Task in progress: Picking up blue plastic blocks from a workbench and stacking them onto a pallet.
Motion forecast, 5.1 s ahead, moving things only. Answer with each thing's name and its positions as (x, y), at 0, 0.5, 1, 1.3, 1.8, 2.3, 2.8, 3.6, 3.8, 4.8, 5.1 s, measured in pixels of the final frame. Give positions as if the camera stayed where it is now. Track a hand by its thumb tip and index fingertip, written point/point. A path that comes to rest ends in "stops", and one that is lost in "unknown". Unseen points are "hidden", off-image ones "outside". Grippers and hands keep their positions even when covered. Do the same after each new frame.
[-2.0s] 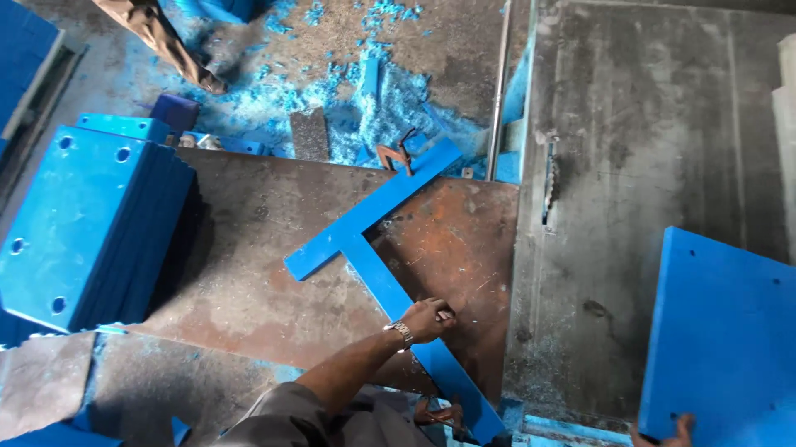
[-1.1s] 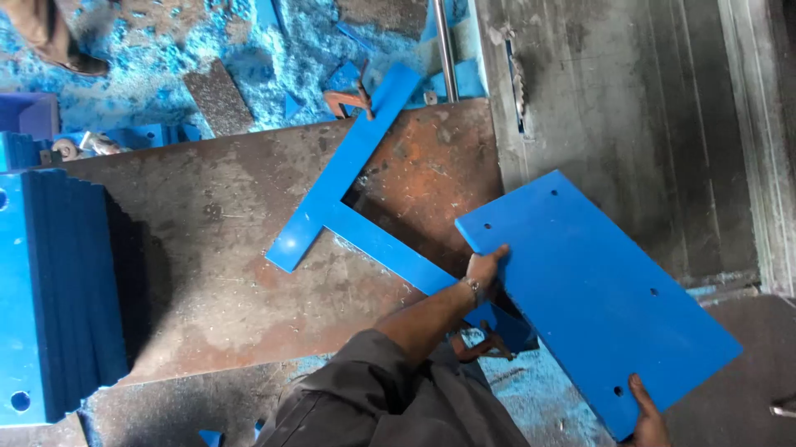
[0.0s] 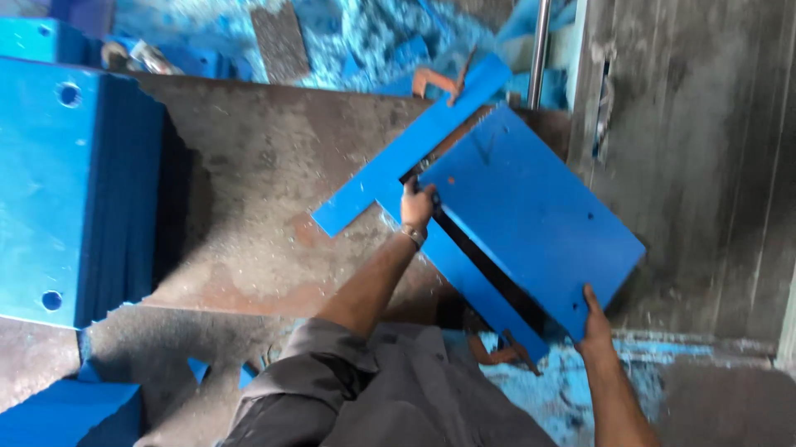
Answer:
blue plastic plate with four holes: (532, 221) (528, 213) (525, 202) (523, 197) (525, 199) (523, 203) (523, 198) (515, 200) stops
left hand: (433, 186)/(421, 174) (409, 172)/(403, 167) (407, 179)/(411, 169) (415, 179)/(413, 170) (414, 180)/(413, 177) (414, 157)/(407, 158) (440, 178)/(425, 131) (437, 184)/(422, 131) (427, 185)/(424, 139) (438, 199)/(444, 180) (440, 197)/(445, 178)
right hand: (587, 288)/(576, 281) (582, 285)/(571, 289) (575, 274)/(565, 286) (576, 272)/(567, 286) (577, 271)/(568, 286) (568, 277)/(556, 298) (551, 297)/(574, 301) (533, 305)/(541, 316) (566, 292)/(584, 290) (482, 313)/(537, 281) (483, 312)/(536, 277)

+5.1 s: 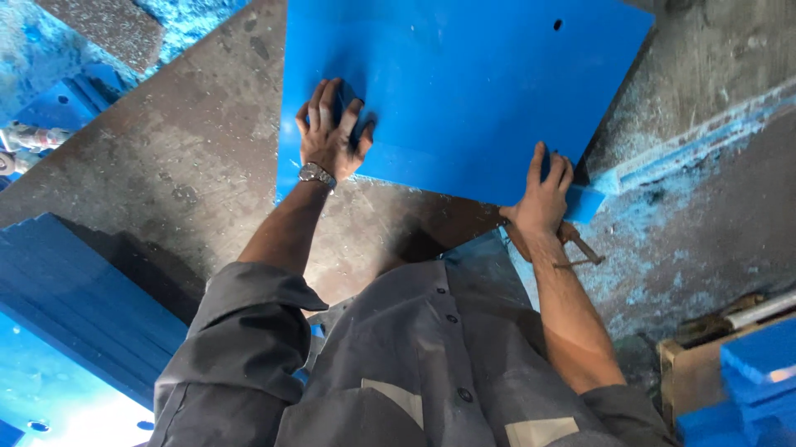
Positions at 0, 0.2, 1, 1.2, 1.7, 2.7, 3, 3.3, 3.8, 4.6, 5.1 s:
blue plastic plate with four holes: (466, 68) (466, 64) (477, 54) (483, 49) (480, 56) (470, 55) (461, 48) (466, 48) (468, 61) (434, 185) hidden
left hand: (372, 128)/(361, 101) (371, 128)/(361, 103) (365, 134)/(356, 105) (360, 134)/(356, 104) (360, 109)/(299, 46) (358, 112)/(310, 49) (352, 105)/(303, 44) (350, 104)/(302, 46) (341, 98)/(299, 62) (495, 336)/(490, 328) (519, 350)/(516, 347)
right hand: (498, 210)/(541, 143) (498, 211)/(543, 143) (495, 209)/(543, 142) (496, 209)/(543, 142) (496, 209)/(544, 142) (495, 213)/(545, 145) (490, 210)/(542, 142) (491, 209)/(542, 140) (475, 204)/(525, 151) (499, 338)/(499, 340) (507, 335)/(505, 337)

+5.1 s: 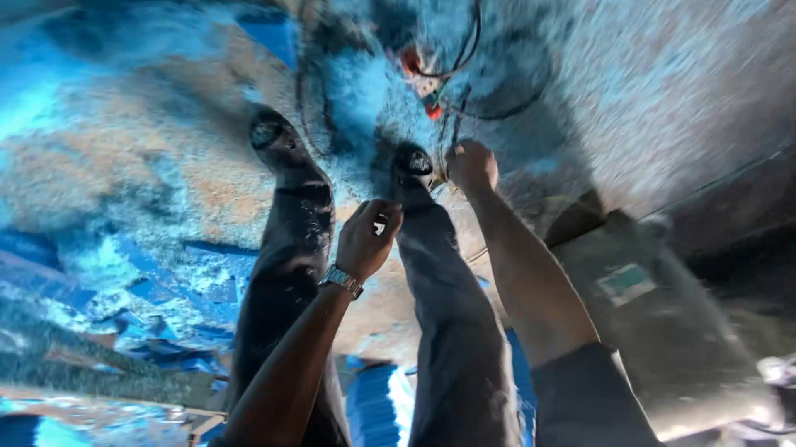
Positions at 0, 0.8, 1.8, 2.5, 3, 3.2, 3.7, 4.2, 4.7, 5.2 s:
red plug with green cable: (434, 110) (467, 139) (437, 105) (436, 103) (427, 106) (421, 106) (422, 104) (155, 166) stops
left hand: (397, 215)/(394, 211) (422, 172)/(420, 177) (424, 198)/(420, 204) (436, 184)/(429, 187) (428, 181)/(424, 185) (420, 180)/(416, 183) (400, 174)/(397, 177) (209, 388)/(211, 371) outside outside
right hand: (451, 150)/(459, 152) (485, 124)/(481, 118) (444, 109)/(458, 96) (442, 100)/(458, 93) (429, 106)/(450, 99) (421, 110)/(444, 100) (417, 116)/(437, 104) (356, 338)/(370, 320) outside outside

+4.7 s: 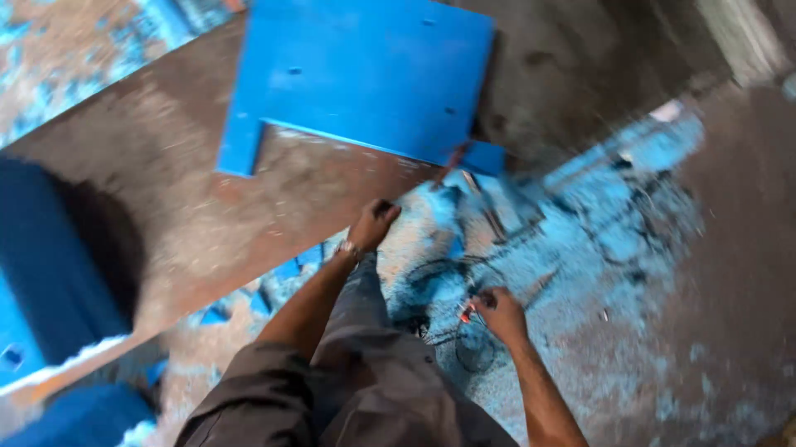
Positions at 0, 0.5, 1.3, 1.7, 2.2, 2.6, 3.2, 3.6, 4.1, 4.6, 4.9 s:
blue plastic plate with four holes: (373, 65) (373, 65) (381, 51) stops
sliding metal saw table with clamped blue T-shaped guide: (224, 161) (224, 161) (225, 187) (224, 184) (221, 173) (220, 168) (221, 156) (220, 147) (221, 137) (221, 125) (220, 117)
left hand: (399, 208)/(393, 208) (300, 90)/(290, 73) (312, 81)/(306, 65) stops
right hand: (474, 300)/(483, 294) (394, 164)/(408, 137) (415, 155)/(443, 101) stops

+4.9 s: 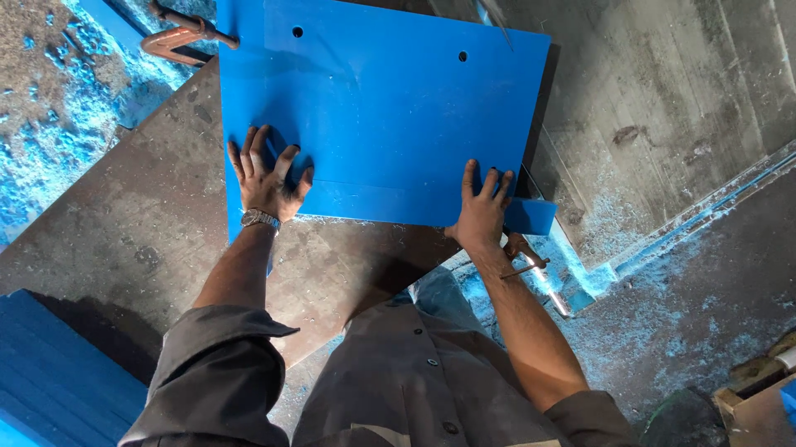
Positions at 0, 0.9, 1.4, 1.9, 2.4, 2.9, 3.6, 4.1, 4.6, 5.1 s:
blue plastic plate with four holes: (393, 99) (386, 90) (379, 103) (377, 115) stops
red plug with green cable: (540, 358) (540, 358) (540, 358) (540, 358) (540, 358) (540, 358) (536, 361) (535, 363) (527, 376) (524, 370)
sliding metal saw table with clamped blue T-shaped guide: (211, 236) (209, 227) (204, 256) (216, 263) (235, 256) stops
left hand: (312, 171)/(299, 148) (309, 165)/(296, 143) (315, 188)/(299, 163) (405, 294)/(395, 270) (486, 329)/(483, 321) (562, 413)/(555, 406) (549, 357)/(554, 358) (546, 353)/(550, 354) (516, 374)/(520, 370) (521, 414)/(522, 406)
right hand: (443, 231)/(473, 161) (438, 226)/(471, 156) (441, 215)/(468, 155) (424, 349)/(429, 319) (519, 416)/(524, 411) (542, 424)/(538, 424) (541, 367)/(550, 372) (541, 371)/(546, 375) (529, 384)/(534, 388) (475, 412)/(472, 415)

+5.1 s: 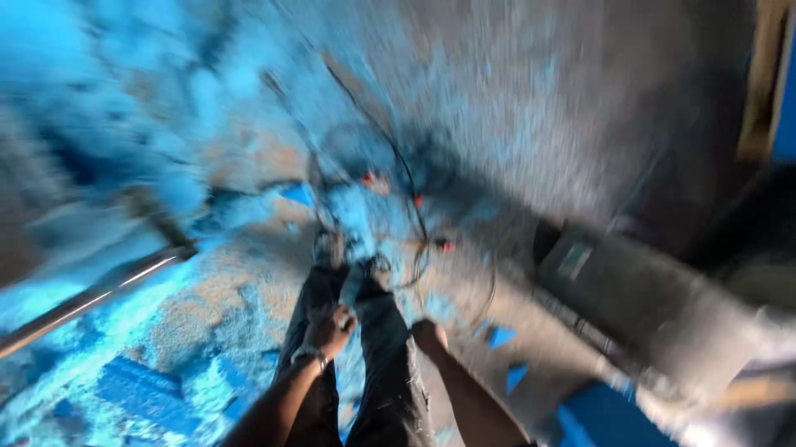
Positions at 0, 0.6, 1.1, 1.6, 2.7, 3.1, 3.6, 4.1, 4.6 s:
left hand: (354, 319)/(348, 311) (198, 443)/(205, 433) outside outside outside outside outside outside outside
right hand: (410, 330)/(417, 332) (406, 314)/(416, 319) outside outside outside outside outside outside outside

